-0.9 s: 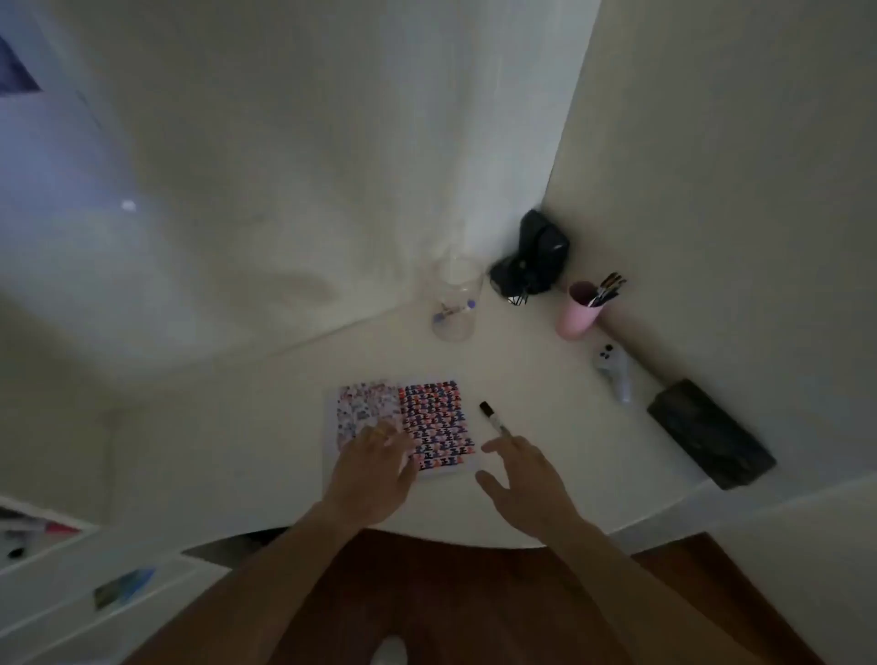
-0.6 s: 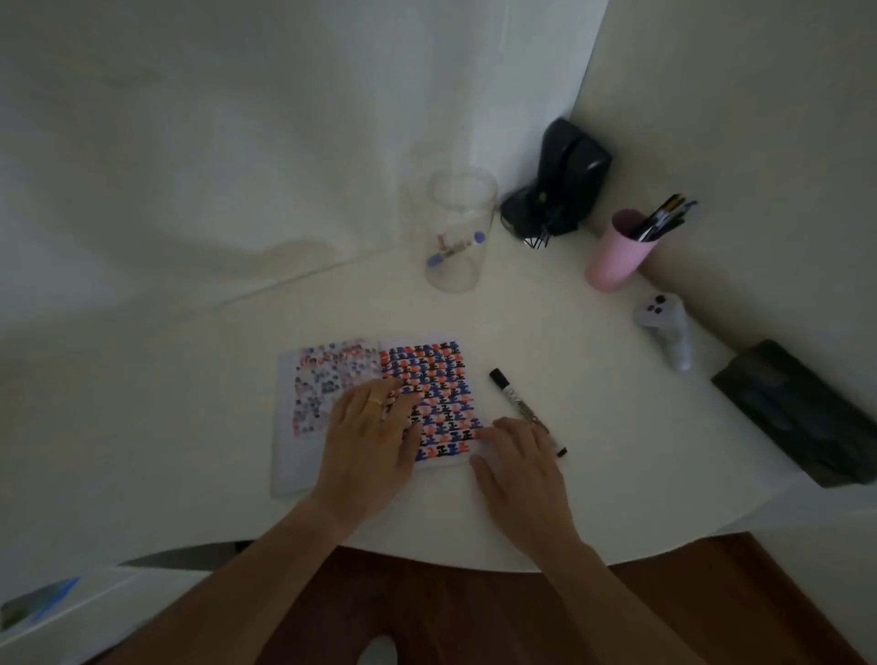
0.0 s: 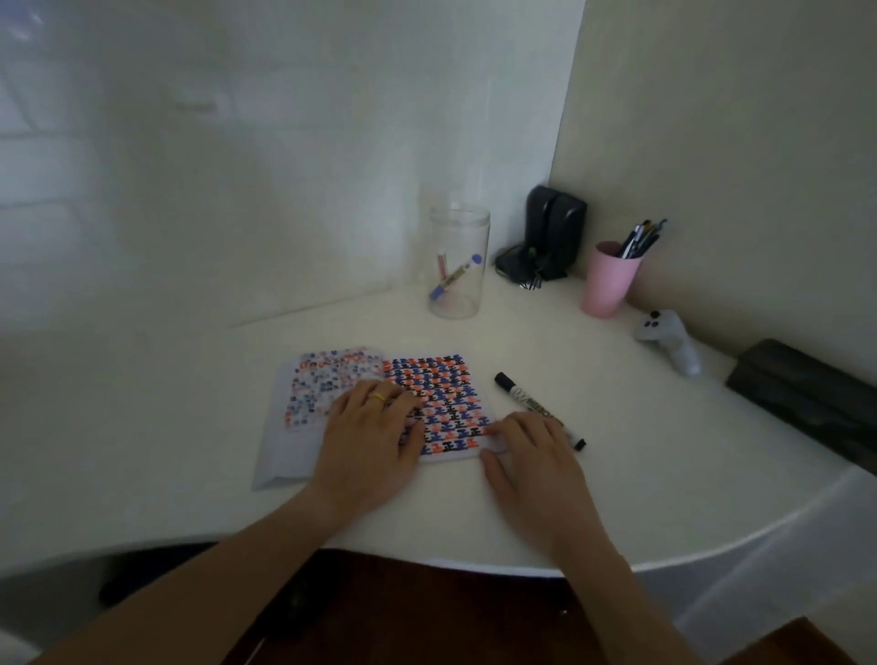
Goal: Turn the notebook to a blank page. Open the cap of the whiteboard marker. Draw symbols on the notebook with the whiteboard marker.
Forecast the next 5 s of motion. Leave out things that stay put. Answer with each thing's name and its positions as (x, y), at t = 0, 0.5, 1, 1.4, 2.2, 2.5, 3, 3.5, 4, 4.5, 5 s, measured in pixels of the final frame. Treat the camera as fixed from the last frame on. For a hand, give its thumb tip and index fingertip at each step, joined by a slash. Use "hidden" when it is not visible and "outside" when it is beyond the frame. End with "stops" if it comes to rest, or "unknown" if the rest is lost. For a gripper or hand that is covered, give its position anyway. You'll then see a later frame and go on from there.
white whiteboard marker with black end: (540, 410) (540, 410) (540, 410) (515, 353) (497, 349) (497, 348) (497, 347) (530, 346) (548, 407) stops
black marker cap: (504, 381) (504, 381) (504, 381) (493, 334) (448, 363) (445, 366) (441, 372) (436, 377) (437, 391) stops
left hand: (417, 421)/(415, 406) (415, 427)/(409, 414) (414, 426)/(413, 409) (421, 417)/(415, 415) (451, 371)/(454, 364) (457, 365)/(441, 388) (459, 369)/(438, 386) (442, 384)/(438, 378) (444, 404)/(451, 392) stops
right hand: (489, 450)/(489, 435) (493, 455)/(491, 444) (502, 435)/(502, 412) (519, 365)/(518, 351) (476, 350)/(466, 352) (475, 346)/(464, 364) (485, 338)/(476, 357) (508, 344)/(496, 345) (507, 420)/(504, 422) (498, 425)/(500, 426) (501, 426)/(502, 428)

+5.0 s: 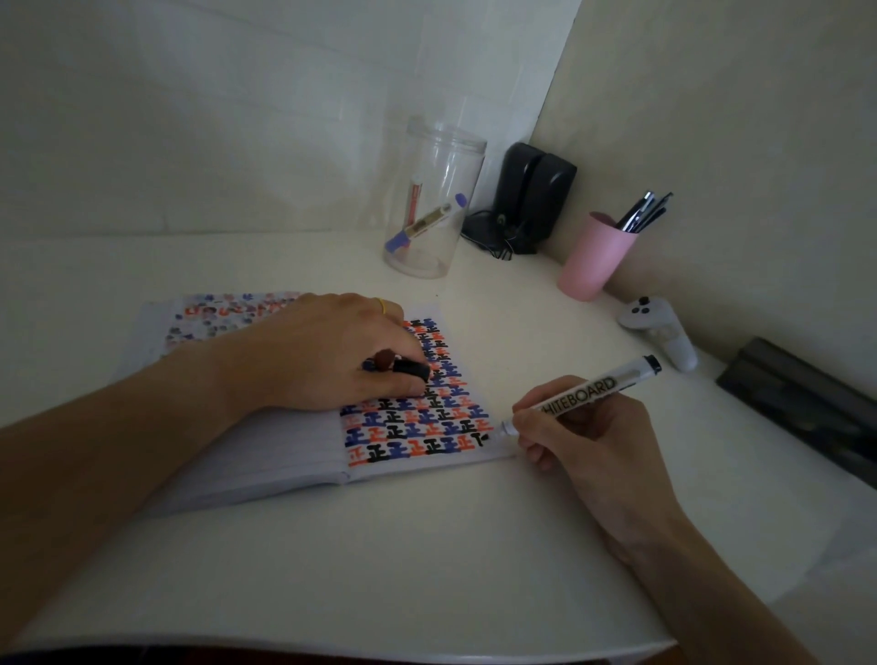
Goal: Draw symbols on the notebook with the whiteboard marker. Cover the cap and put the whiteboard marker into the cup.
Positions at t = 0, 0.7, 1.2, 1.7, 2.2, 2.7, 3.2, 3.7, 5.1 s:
white whiteboard marker with black end: (578, 396) (569, 403) (575, 398) (533, 310) (497, 298) (487, 291) (481, 298) (475, 313) (439, 166)
black marker cap: (411, 367) (411, 368) (411, 368) (410, 360) (405, 309) (406, 298) (411, 298) (403, 319) (419, 194)
left hand: (434, 382)/(438, 369) (433, 381)/(434, 370) (433, 382)/(434, 370) (431, 370)/(430, 361) (421, 316)/(421, 301) (427, 300)/(424, 294) (431, 301)/(416, 303) (423, 324)/(399, 328) (367, 270)/(351, 263)
right hand: (514, 420)/(517, 423) (507, 425)/(510, 426) (518, 421)/(520, 425) (494, 302)/(496, 294) (476, 302)/(482, 293) (478, 288)/(462, 286) (474, 293)/(452, 299) (459, 305)/(435, 319) (471, 105)/(466, 98)

